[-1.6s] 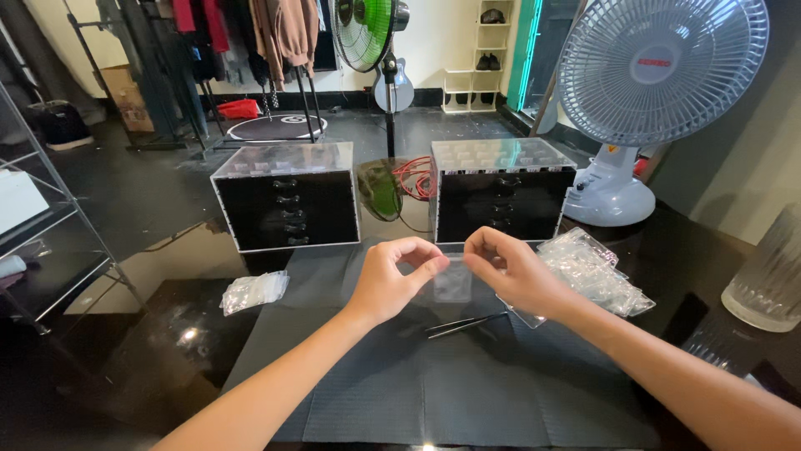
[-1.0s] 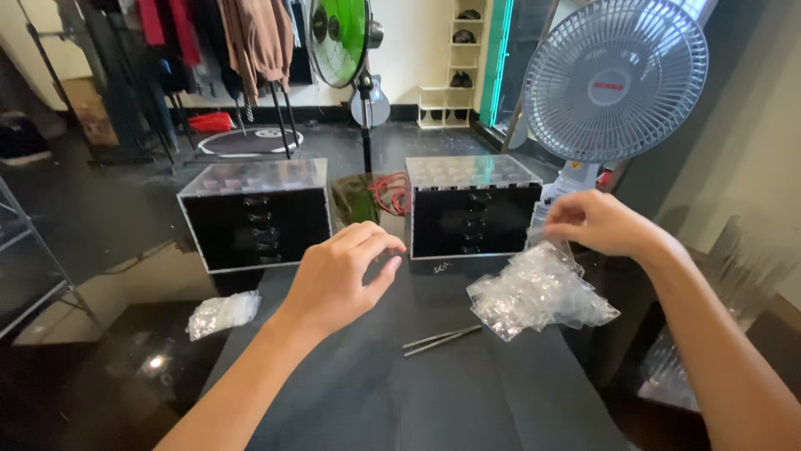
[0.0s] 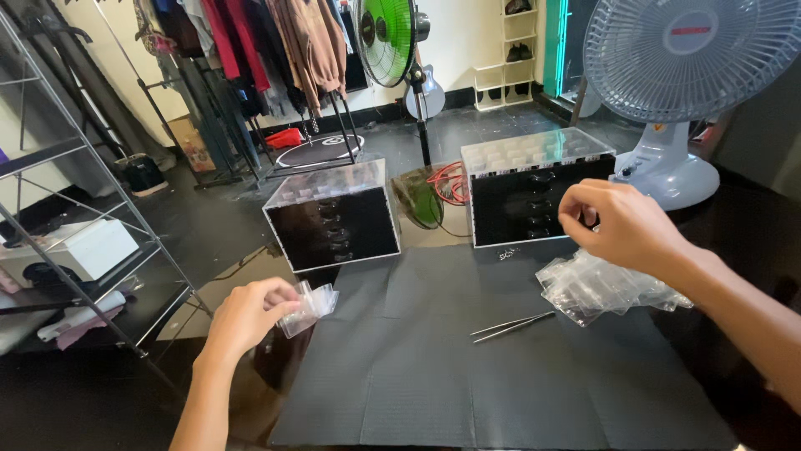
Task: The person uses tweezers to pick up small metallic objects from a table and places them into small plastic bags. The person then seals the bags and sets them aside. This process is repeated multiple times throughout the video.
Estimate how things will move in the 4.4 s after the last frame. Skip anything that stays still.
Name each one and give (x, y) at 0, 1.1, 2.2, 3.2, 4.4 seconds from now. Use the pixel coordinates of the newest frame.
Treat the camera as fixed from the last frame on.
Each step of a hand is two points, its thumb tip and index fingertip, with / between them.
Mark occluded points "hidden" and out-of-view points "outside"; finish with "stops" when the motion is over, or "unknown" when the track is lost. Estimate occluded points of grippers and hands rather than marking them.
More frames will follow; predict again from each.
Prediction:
metal tweezers: (513, 326) (513, 326) (501, 325) (522, 245) (509, 243)
small clear zip bag: (300, 304) (496, 282) (445, 256) (439, 258) (445, 262)
left hand: (300, 307)/(296, 309) (493, 275)/(485, 275) (458, 266)/(452, 239) (454, 272)/(448, 243) (471, 279)/(448, 254)
right hand: (568, 218)/(570, 227) (500, 275)/(501, 288) (510, 326)/(515, 324) (526, 243)/(531, 242) (517, 247)/(525, 247)

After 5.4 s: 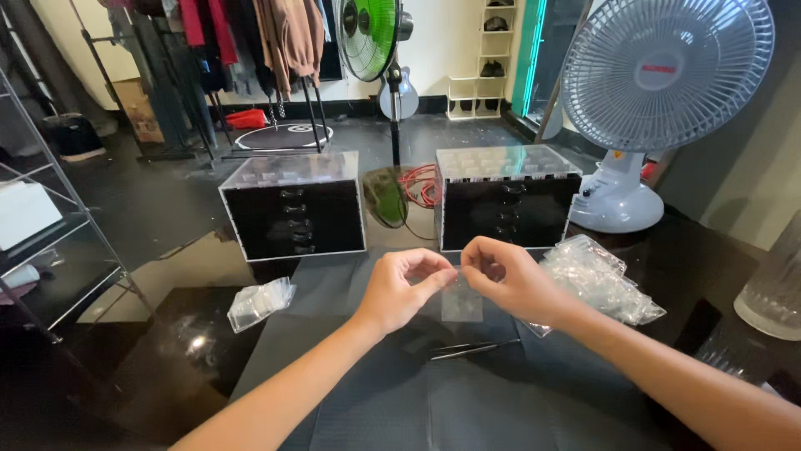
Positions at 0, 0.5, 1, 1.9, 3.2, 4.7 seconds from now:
small clear zip bag: (461, 294) (460, 296) (457, 281) (582, 246) hidden hidden
small clear zip bag: hidden hidden hidden hidden (453, 280) (451, 299)
left hand: (453, 274)/(452, 271) (460, 272)/(457, 268) (449, 259)/(450, 259) (389, 224)/(393, 229) (444, 288)/(446, 279) (465, 285)/(452, 285)
right hand: (461, 273)/(465, 275) (463, 273)/(463, 274) (471, 262)/(469, 261) (592, 232)/(593, 234) (473, 274)/(464, 276) (469, 285)/(472, 295)

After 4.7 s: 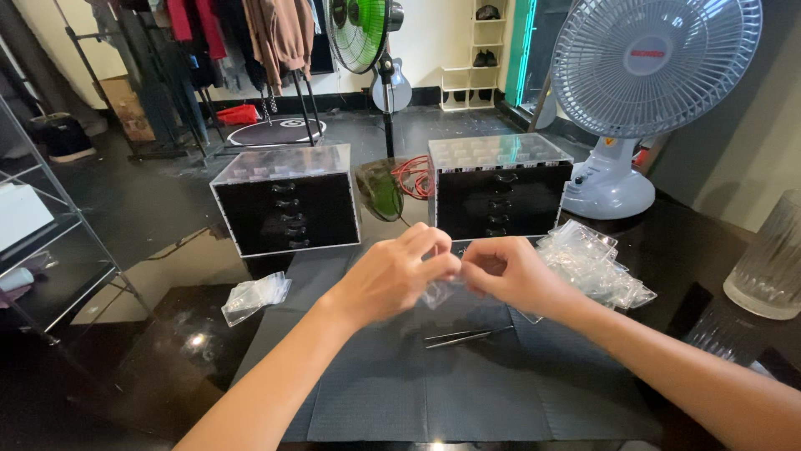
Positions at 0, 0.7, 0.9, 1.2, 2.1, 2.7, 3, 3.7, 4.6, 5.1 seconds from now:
metal tweezers: (466, 336) (455, 336) (464, 297) (471, 263) (464, 247) (457, 333) stops
small clear zip bag: (441, 287) (408, 242) (405, 237) (403, 237) (414, 257) (422, 271) (448, 283) (459, 278) (564, 215) hidden
left hand: (454, 272)/(441, 273) (422, 257)/(418, 228) (418, 252)/(413, 224) (416, 248)/(410, 220) (427, 278)/(424, 239) (441, 261)/(426, 244) (465, 265)/(452, 256) (456, 258)/(453, 252) (400, 214)/(411, 203) (241, 264)/(249, 261)
right hand: (459, 272)/(462, 282) (462, 339)/(462, 330) (468, 289)/(467, 287) (474, 268)/(483, 264) (473, 256)/(474, 251) (456, 265)/(451, 260) (454, 264)/(453, 262) (461, 254)/(459, 257) (566, 205)/(569, 212) (574, 216)/(575, 212)

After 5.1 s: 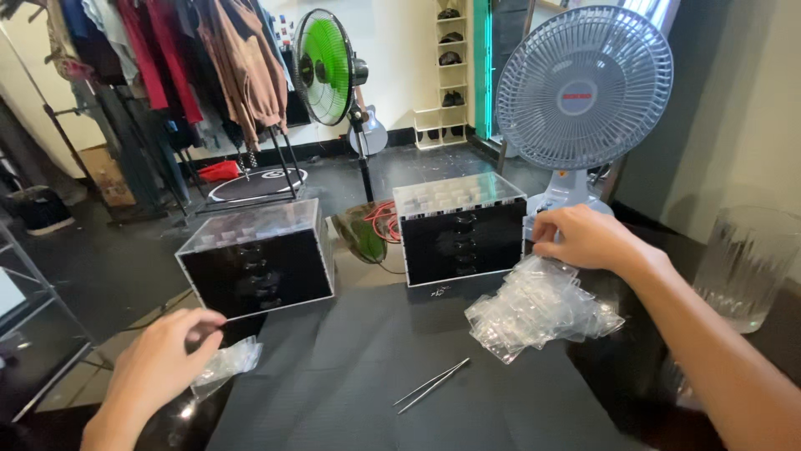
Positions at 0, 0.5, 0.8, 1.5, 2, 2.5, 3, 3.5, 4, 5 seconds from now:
metal tweezers: (433, 385) (433, 385) (433, 385) (433, 385) (433, 385) (433, 385) (426, 361) (464, 280) (462, 284) (443, 259)
small clear zip bag: hidden (221, 366) (246, 335) (421, 324) (421, 327) (406, 305) (379, 293) (382, 301) stops
left hand: (216, 335)/(225, 329) (213, 376)/(214, 359) (237, 335)/(248, 329) (421, 308)/(423, 298) (433, 339)/(415, 321) (418, 318)/(412, 285) (395, 301)/(384, 279) (397, 309)/(389, 288) (397, 310)/(391, 289) (409, 310)/(391, 290)
right hand: (539, 250)/(540, 246) (517, 246)/(519, 251) (484, 256)/(485, 261) (437, 309)/(435, 312) (435, 313)/(429, 311) (437, 315)/(432, 305) (434, 360)/(440, 358) (471, 279)/(479, 277) (472, 284)/(475, 284) (455, 265)/(449, 264)

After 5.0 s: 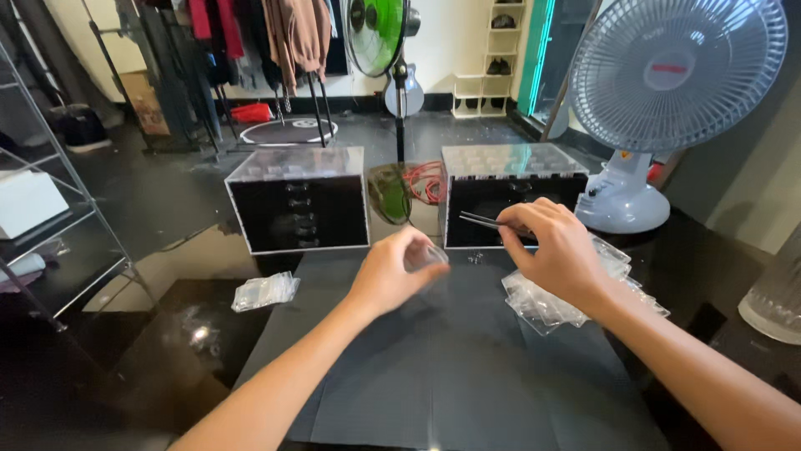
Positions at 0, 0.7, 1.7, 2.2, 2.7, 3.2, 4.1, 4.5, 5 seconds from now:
metal tweezers: (493, 223) (460, 345) stops
small clear zip bag: (425, 257) (459, 285) (465, 286) (563, 228) (585, 245) hidden hidden hidden hidden
small clear zip bag: hidden hidden hidden hidden hidden hidden (386, 283) (462, 276) (461, 289)
left hand: (448, 270)/(431, 247) (473, 279)/(455, 271) (464, 266)/(459, 267) (448, 258)/(447, 273) (446, 272)/(441, 277) (275, 276)/(283, 261) (397, 261)/(401, 255) (476, 269)/(482, 262) (479, 301)/(457, 285)
right hand: (505, 231)/(500, 229) (470, 266)/(465, 265) (475, 267)/(473, 266) (571, 220)/(567, 223) (589, 233)/(590, 220) (541, 247)/(539, 252) (476, 287)/(466, 289) (481, 270)/(477, 283) (479, 279)/(480, 286)

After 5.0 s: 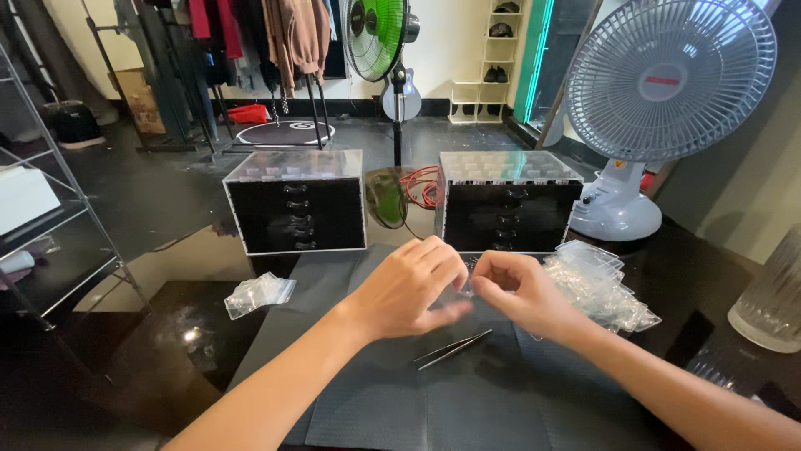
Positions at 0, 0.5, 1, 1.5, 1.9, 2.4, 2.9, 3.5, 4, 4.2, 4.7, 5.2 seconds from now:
metal tweezers: (453, 348) (447, 351) (495, 253) (497, 261) (495, 253) (483, 257) (461, 335) stops
small clear zip bag: (456, 293) (417, 256) (407, 249) (409, 254) (413, 258) (423, 268) (440, 289) (464, 299) (461, 284) (470, 287) (577, 250) hidden
left hand: (473, 305)/(452, 289) (433, 272)/(427, 238) (421, 265)/(413, 234) (422, 268)/(416, 238) (425, 277)/(418, 241) (446, 290)/(434, 255) (458, 283)/(452, 259) (463, 274)/(457, 278) (458, 267)/(454, 267) (461, 270)/(459, 271) (446, 274)/(449, 267) (262, 288)/(270, 289)
right hand: (473, 283)/(474, 290) (454, 346)/(465, 338) (506, 257)/(513, 260) (505, 263)/(517, 271) (509, 258)/(517, 266) (493, 261)/(498, 265) (465, 284)/(460, 280) (468, 280)/(466, 278) (477, 269)/(475, 268) (477, 272)/(475, 269) (584, 235)/(586, 235) (569, 225)/(569, 231)

